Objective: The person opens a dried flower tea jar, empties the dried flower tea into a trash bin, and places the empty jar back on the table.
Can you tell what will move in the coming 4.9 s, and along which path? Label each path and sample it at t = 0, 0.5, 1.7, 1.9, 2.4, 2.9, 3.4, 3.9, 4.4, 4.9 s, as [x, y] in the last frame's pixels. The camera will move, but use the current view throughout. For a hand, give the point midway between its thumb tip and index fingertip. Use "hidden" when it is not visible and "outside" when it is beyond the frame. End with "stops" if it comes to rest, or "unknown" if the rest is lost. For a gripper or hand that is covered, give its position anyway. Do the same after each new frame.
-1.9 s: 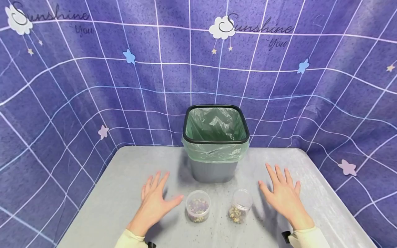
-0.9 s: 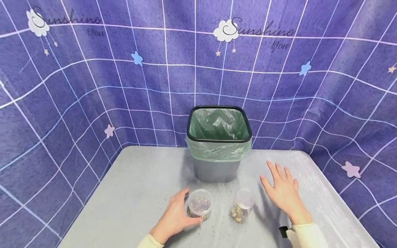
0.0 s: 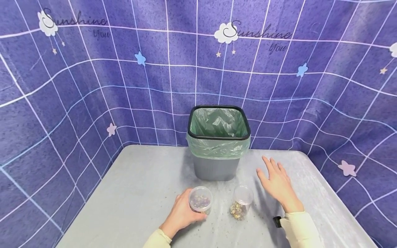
clear wide jar of dried flower tea: [200, 203] [199, 201] [204, 178] [204, 175] [208, 166] [211, 163] [212, 166] [215, 169] stops
clear round plastic jar lid: [200, 197] [200, 196] [210, 172] [210, 169] [216, 162] [221, 160] [223, 162] [226, 165] stops
left hand: [197, 203] [197, 202] [201, 178] [201, 175] [206, 167] [209, 163] [210, 166] [213, 168] stops
right hand: [257, 162] [256, 162] [253, 154] [250, 154] [239, 153] [229, 155] [223, 158] [221, 162] [221, 164] [220, 165]

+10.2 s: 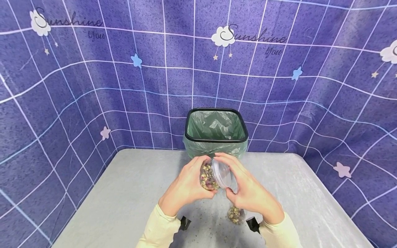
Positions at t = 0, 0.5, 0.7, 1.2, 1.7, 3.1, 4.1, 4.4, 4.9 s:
right hand: [218, 174] [219, 173] [219, 173] [220, 172] [217, 169] [215, 166] stops

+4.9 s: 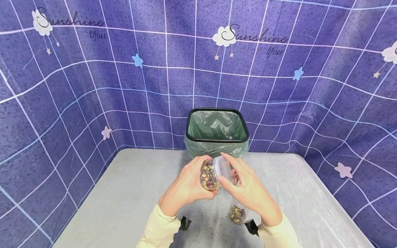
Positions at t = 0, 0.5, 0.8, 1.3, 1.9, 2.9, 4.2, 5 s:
right hand: [215, 166] [215, 167] [216, 168] [216, 170] [216, 171] [219, 177] [218, 175] [218, 165]

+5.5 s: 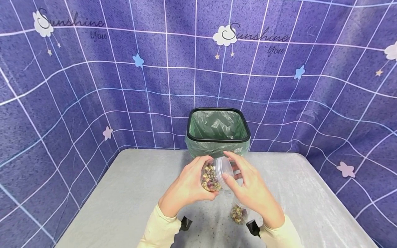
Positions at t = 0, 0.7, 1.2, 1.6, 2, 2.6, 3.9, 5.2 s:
right hand: [219, 163] [219, 166] [218, 166] [218, 166] [218, 167] [217, 168] [217, 172] [220, 176]

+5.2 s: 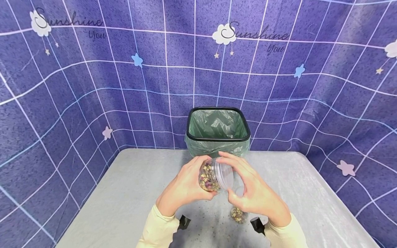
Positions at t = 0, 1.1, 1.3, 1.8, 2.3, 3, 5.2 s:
clear wide jar of dried flower tea: [211, 176] [202, 168] [198, 166] [184, 160] [173, 156] [169, 155] hidden
clear round plastic jar lid: [224, 175] [226, 174] [225, 175] [220, 177] [212, 182] [202, 203] [203, 213]
left hand: [209, 177] [199, 171] [195, 169] [180, 163] [170, 160] [168, 158] unknown
right hand: [220, 176] [222, 174] [222, 174] [218, 178] [207, 183] [195, 202] [199, 212]

